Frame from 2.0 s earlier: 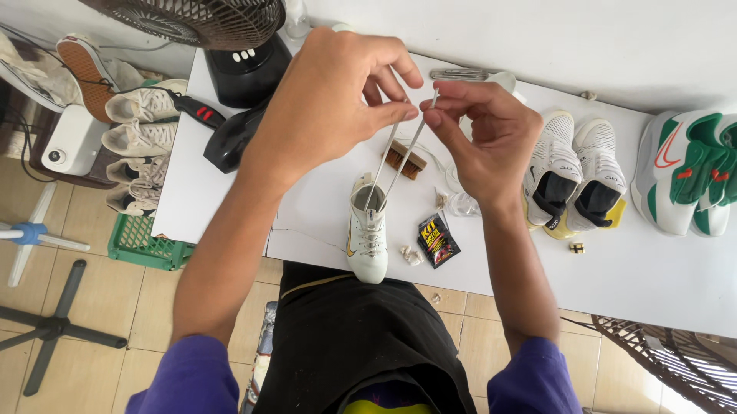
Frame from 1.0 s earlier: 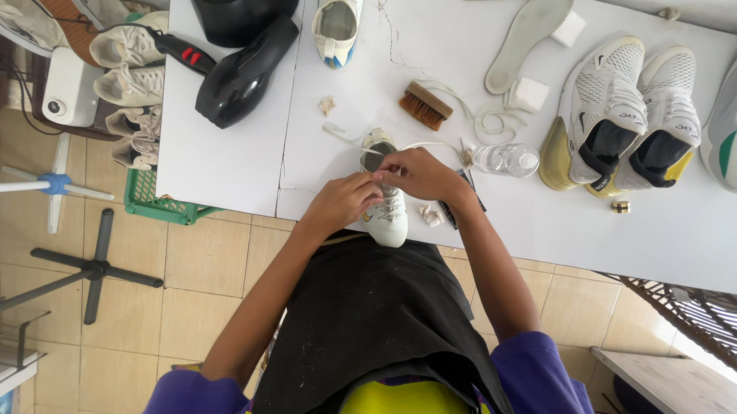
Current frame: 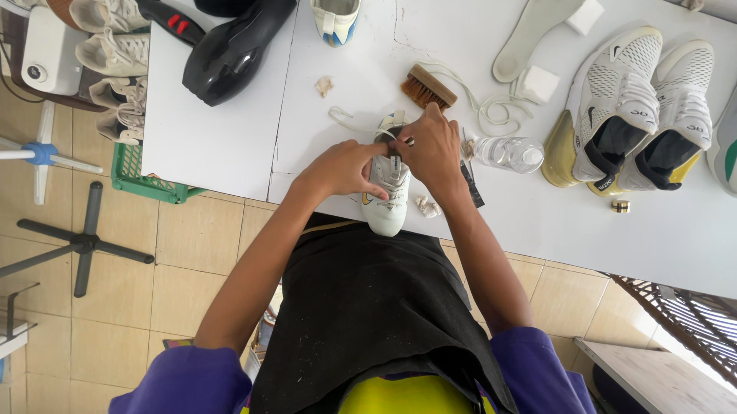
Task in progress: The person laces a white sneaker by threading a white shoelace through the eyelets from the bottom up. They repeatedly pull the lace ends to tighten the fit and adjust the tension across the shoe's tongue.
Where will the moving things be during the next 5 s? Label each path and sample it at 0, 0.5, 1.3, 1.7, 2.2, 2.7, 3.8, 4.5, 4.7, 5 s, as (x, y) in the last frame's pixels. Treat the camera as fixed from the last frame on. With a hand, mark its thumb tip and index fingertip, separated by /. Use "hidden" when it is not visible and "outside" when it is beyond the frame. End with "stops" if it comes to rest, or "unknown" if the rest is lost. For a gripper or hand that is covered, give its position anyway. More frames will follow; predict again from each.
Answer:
white sneaker with gold swoosh: (389, 181) (389, 179) (376, 177) (375, 177) (375, 177) (375, 177) (375, 177) (378, 184) (380, 190) (377, 190)
white shoelace: (393, 163) (401, 151) (385, 160) (391, 146) (382, 166) (408, 147) (402, 161) (384, 176) (383, 183) (381, 189)
left hand: (389, 200)/(387, 163) (390, 199)/(378, 175) (392, 167)/(385, 161) (377, 135)/(379, 133) (413, 71)/(401, 52) (499, 58)/(503, 3) outside (397, 153)/(369, 160) (398, 158)/(370, 164) (396, 166)/(370, 171)
right hand: (397, 146)/(401, 142) (423, 108)/(425, 117) (408, 162)/(404, 118) (426, 164)/(417, 150) (471, 161)/(469, 171) (495, 39)/(513, 13) (515, 15)/(515, 26) (391, 182)/(394, 176) (393, 181)/(392, 179) (389, 195)/(392, 192)

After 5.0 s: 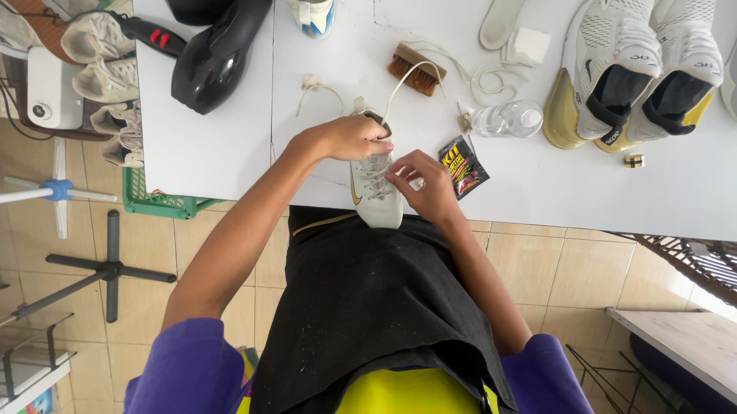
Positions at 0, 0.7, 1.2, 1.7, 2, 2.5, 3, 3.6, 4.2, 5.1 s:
white sneaker with gold swoosh: (374, 175) (372, 178) (370, 179) (372, 181) (372, 180) (370, 180) (369, 184) (369, 184) (365, 176) (363, 139)
white shoelace: (378, 173) (378, 180) (376, 181) (377, 183) (375, 184) (375, 185) (377, 188) (379, 191) (378, 187) (377, 167)
left hand: (391, 148)/(366, 157) (390, 153)/(368, 161) (390, 150)/(366, 161) (391, 152)/(365, 160) (393, 157)/(365, 163) (393, 155)/(367, 164) (395, 159)/(367, 166) (394, 172)/(372, 167) (394, 172)/(369, 162) (366, 179)/(362, 179)
right hand: (387, 178)/(389, 174) (392, 185)/(397, 182) (395, 186)/(395, 185) (390, 189)/(388, 192) (386, 194)/(382, 192) (377, 205)/(383, 204) (390, 201)/(393, 198) (391, 201)/(396, 195) (392, 192)/(397, 191) (383, 192)/(391, 169)

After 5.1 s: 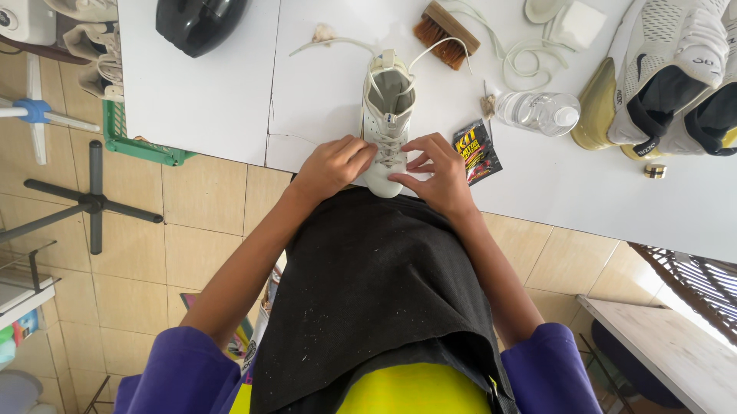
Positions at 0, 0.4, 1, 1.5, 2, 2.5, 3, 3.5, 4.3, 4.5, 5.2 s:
white sneaker with gold swoosh: (387, 129) (385, 153) (416, 155) (440, 172) stops
white shoelace: (388, 143) (394, 147) (394, 147) (394, 147) (400, 137) (441, 134) (497, 126) (518, 102) (477, 111) (464, 104) (428, 113)
left hand: (374, 153)/(370, 153) (408, 145)/(395, 115) (438, 168)/(403, 133) (381, 105)/(400, 56) (354, 100)/(354, 121) (463, 9)/(452, 62) (650, 31)/(671, 17) outside outside outside (405, 120)/(407, 114)
right hand: (392, 171)/(404, 148) (386, 175)/(415, 120) (384, 183)/(424, 138) (427, 146)/(429, 114) (480, 122)/(459, 130) (547, 108)/(514, 121) (634, 29)/outside outside outside outside (495, 87)/(506, 55)

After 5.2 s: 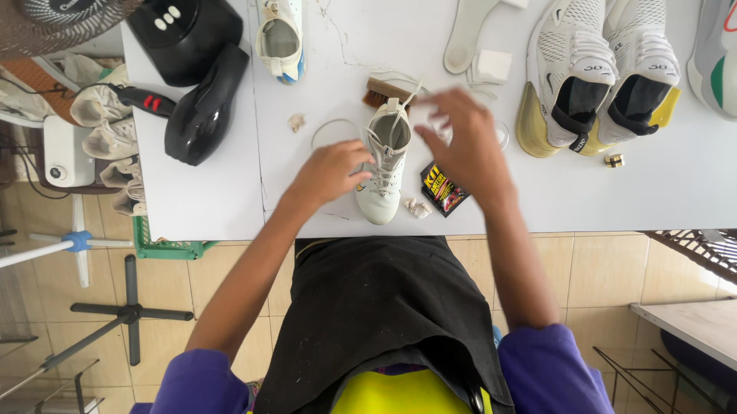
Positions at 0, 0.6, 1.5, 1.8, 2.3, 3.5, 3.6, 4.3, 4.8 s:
white sneaker with gold swoosh: (383, 168) (383, 168) (382, 192) (382, 192) (384, 194) (374, 198) (371, 193) (376, 157) (373, 159)
white shoelace: (385, 163) (382, 179) (386, 197) (385, 198) (387, 202) (377, 204) (375, 199) (375, 159) (372, 163)
left hand: (367, 173)/(368, 168) (400, 156)/(391, 147) (416, 171)/(383, 178) (412, 175)/(384, 179) (413, 184)/(390, 181) (391, 191)/(356, 183) (384, 186)/(352, 183) (359, 153)/(362, 156) (353, 161)/(359, 163)
right hand: (418, 132)/(416, 108) (391, 185)/(393, 183) (391, 209)/(391, 211) (389, 212)/(388, 212) (398, 211)/(402, 209) (389, 202)/(388, 201) (392, 200)/(392, 199) (385, 178)/(389, 166) (374, 182)/(387, 177)

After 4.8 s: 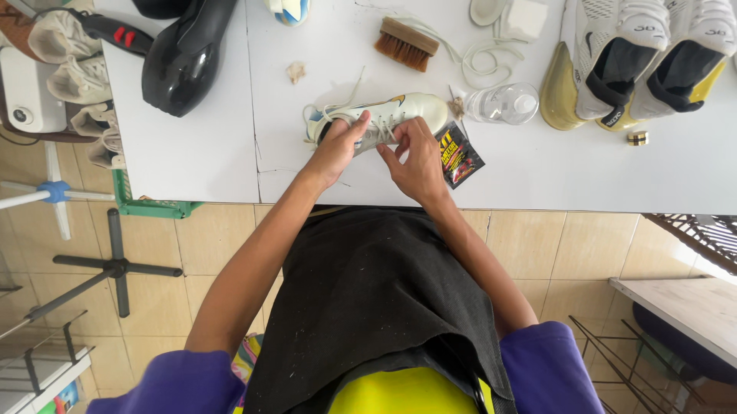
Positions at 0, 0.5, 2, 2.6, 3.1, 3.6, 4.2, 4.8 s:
white sneaker with gold swoosh: (380, 121) (378, 126) (368, 116) (363, 153) (355, 154) (357, 167) stops
white shoelace: (381, 125) (379, 131) (369, 124) (365, 152) (354, 140) (367, 147) (366, 144) (375, 140)
left hand: (359, 121)/(364, 124) (355, 118)/(363, 127) (361, 111)/(354, 137) (339, 116)/(344, 96) (344, 99)/(339, 111) (372, 139)/(369, 124) (321, 128)/(336, 110) (312, 48)/(352, 73)
right hand: (382, 147)/(396, 142) (384, 139)/(390, 139) (396, 133)/(394, 130) (374, 172)/(390, 155) (367, 178)/(378, 144) (396, 164)/(378, 135) (395, 140)/(403, 144) (477, 89)/(445, 89)

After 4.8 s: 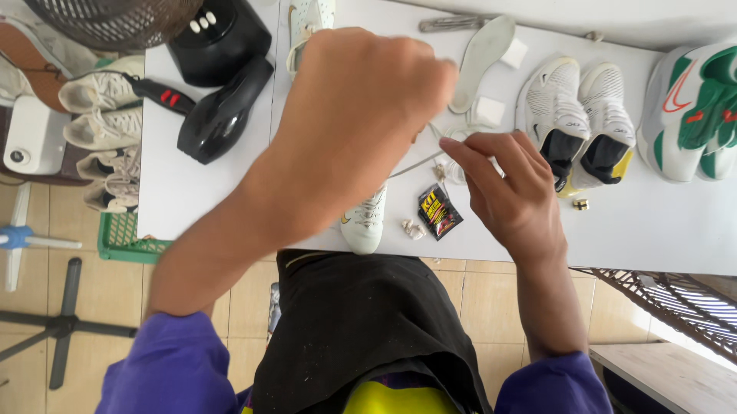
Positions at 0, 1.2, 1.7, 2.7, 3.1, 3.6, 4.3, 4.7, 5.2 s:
white sneaker with gold swoosh: (365, 216) (365, 216) (365, 216) (365, 216) (365, 216) (370, 189) (366, 200) (362, 206) (361, 207)
white shoelace: (397, 174) (411, 141) (418, 138) (383, 162) (369, 196) (367, 199) (369, 208) stops
left hand: (359, 108)/(392, 124) (466, 58)/(452, 42) (482, 38)/(475, 34) (344, 72)/(335, 76) (360, 200)/(362, 196) (361, 200)/(356, 199) (373, 190)/(368, 167) (389, 183)/(357, 193) (388, 188)/(354, 196)
right hand: (469, 142)/(448, 141) (490, 46)/(486, 48) (485, 25)/(482, 26) (428, 118)/(434, 123) (377, 204)/(380, 194) (377, 196)/(376, 195) (378, 212)/(375, 209) (370, 212)/(373, 212) (376, 216)/(384, 217)

